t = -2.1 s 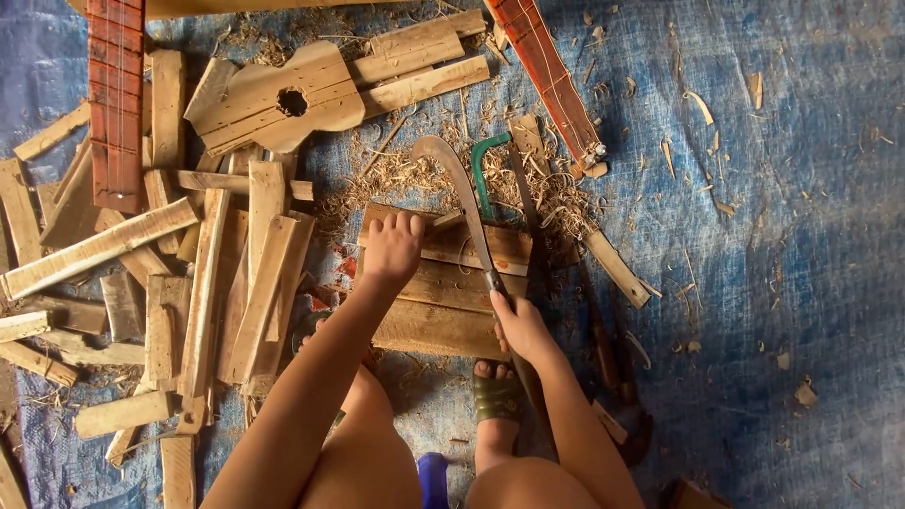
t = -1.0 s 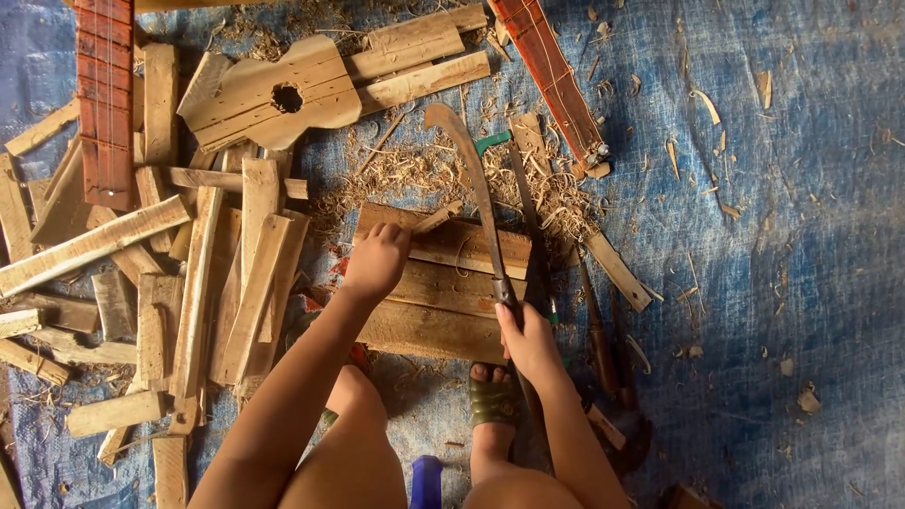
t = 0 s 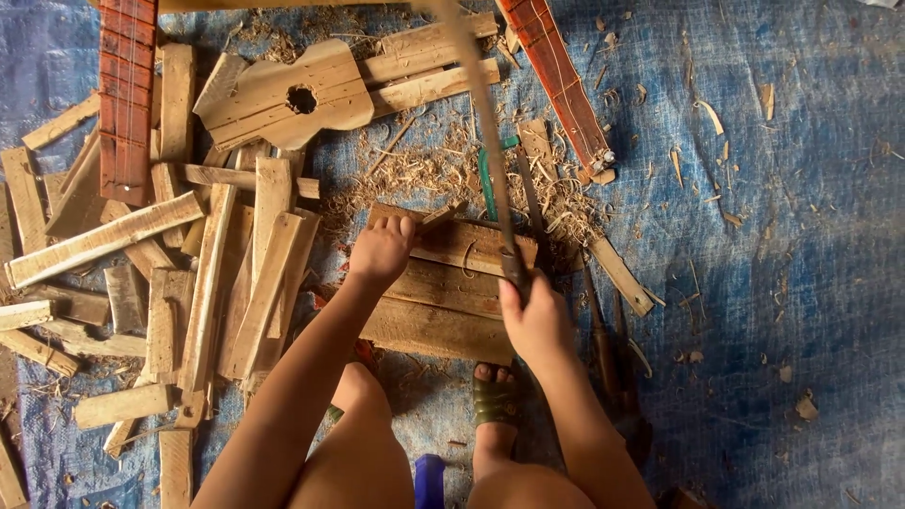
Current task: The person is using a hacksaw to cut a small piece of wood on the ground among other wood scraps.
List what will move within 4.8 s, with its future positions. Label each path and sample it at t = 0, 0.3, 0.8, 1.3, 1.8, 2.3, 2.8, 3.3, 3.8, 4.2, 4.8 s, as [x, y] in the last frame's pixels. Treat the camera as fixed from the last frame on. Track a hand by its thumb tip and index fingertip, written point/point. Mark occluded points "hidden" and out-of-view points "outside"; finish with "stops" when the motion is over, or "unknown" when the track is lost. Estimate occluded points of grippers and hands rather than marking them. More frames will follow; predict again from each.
long hooked machete: [506, 226] [471, 260] [476, 258] [478, 262] [477, 257] [482, 264] [521, 224] [485, 273] [483, 274] [574, 258] [598, 285]
small notched wood piece: [430, 221] [422, 224] [427, 223] [425, 224] [423, 223] [424, 237] [432, 237] [435, 247] [432, 248] [441, 247] [438, 253]
left hand: [406, 242]/[400, 236] [399, 241]/[399, 233] [403, 241]/[404, 233] [402, 239]/[404, 232] [396, 236]/[398, 230] [400, 252]/[393, 243] [404, 257]/[404, 249] [407, 261]/[408, 252] [409, 260]/[408, 250] [415, 269]/[412, 259] [429, 282]/[413, 245]
right hand: [497, 284]/[519, 282] [482, 295]/[496, 319] [485, 301]/[492, 333] [479, 302]/[498, 318] [485, 297]/[494, 315] [495, 307]/[494, 338] [512, 297]/[527, 297] [488, 314]/[493, 334] [486, 317]/[496, 341] [550, 311]/[548, 330] [577, 336]/[605, 340]

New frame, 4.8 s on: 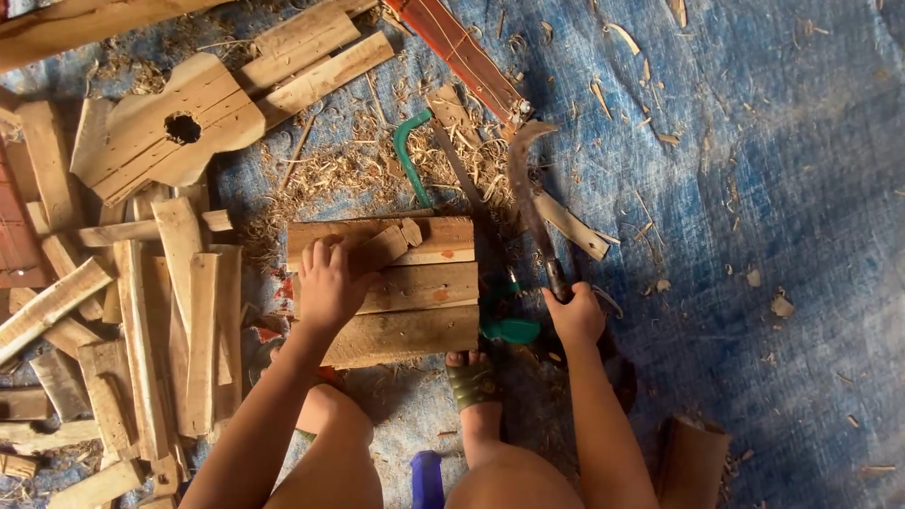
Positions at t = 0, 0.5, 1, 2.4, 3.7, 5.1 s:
long hooked machete: [543, 243] [529, 266] stops
green hacksaw: [475, 206] [475, 206] [474, 209] [479, 231] [397, 203] [428, 248]
small notched wood piece: [379, 247] [385, 244] [378, 237] [372, 224] [389, 226] [394, 231]
low wooden plank work stool: [386, 288] [386, 288] [386, 288] [324, 289] [335, 287] [335, 287]
left hand: [378, 279]/[350, 245] [380, 270]/[364, 225] [372, 268]/[357, 223] [370, 252]/[335, 210] [399, 255]/[367, 215] [403, 260]/[379, 218]
right hand: [544, 294]/[573, 292] [496, 323]/[508, 319] [494, 323]/[509, 308] [538, 321]/[531, 327] [469, 281]/[470, 294] [505, 329]/[498, 342]

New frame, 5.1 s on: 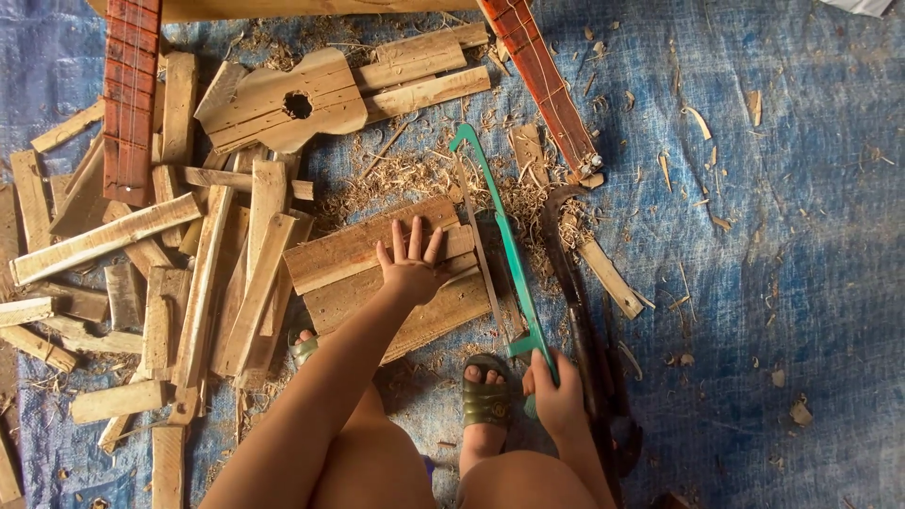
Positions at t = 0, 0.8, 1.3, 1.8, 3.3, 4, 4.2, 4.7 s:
green hacksaw: [506, 247] [485, 210] [506, 248] [477, 181] [495, 216] [527, 270] [539, 295] [560, 253]
small notched wood piece: [450, 245] [452, 236] [455, 238] [450, 237] [452, 224] [457, 225] [458, 224] [443, 249]
left hand: [451, 272]/[439, 231] [445, 255]/[436, 222] [445, 256]/[440, 224] [443, 258]/[435, 225] [449, 249]/[437, 216] [461, 248]/[443, 215] [458, 252]/[446, 214] [439, 285]/[423, 245]
right hand: [537, 356]/[527, 367] [517, 317]/[509, 344] [554, 350]/[548, 377] [511, 268]/[509, 302] [534, 292]/[532, 332] [572, 392]/[565, 404] [587, 426]/[581, 452] [572, 348]/[573, 380]

